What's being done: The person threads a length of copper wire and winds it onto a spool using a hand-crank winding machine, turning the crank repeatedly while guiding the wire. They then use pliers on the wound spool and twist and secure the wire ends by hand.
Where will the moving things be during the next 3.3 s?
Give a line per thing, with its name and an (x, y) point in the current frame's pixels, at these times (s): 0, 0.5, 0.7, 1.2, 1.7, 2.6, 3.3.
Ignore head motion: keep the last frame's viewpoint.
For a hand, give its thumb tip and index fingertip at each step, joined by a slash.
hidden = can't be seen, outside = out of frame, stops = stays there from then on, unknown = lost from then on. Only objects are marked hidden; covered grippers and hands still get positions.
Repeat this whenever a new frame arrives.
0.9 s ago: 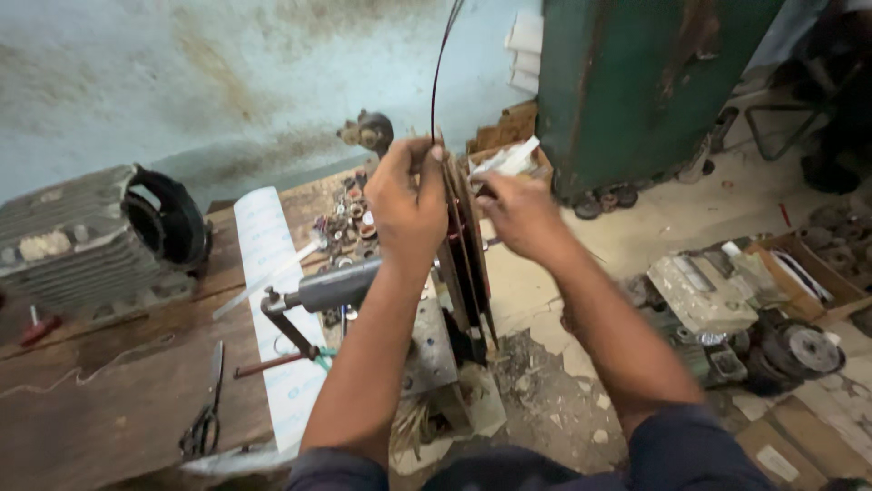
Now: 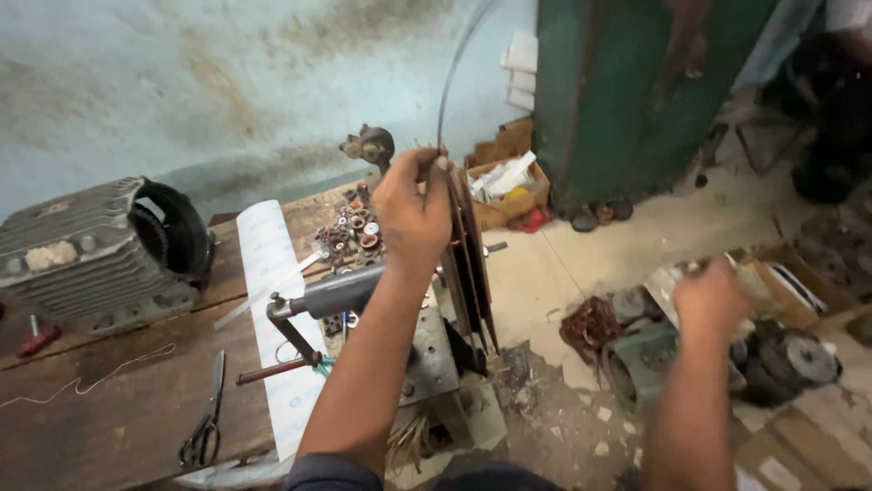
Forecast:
copper wire: (440, 130) (442, 132) (444, 133) (454, 107) (493, 114) (433, 153) (409, 65)
left hand: (437, 158)/(435, 153) (444, 161)/(438, 157) (440, 171)/(437, 165) (448, 148)/(448, 137) (477, 146)/(480, 129) (413, 109)/(368, 80) (464, 146)/(470, 119)
right hand: (682, 263)/(702, 255) (489, 209)/(479, 199) (486, 188)/(482, 189) (452, 147)/(454, 142) (455, 135)/(450, 130) (466, 150)/(461, 151) (463, 153)/(452, 147)

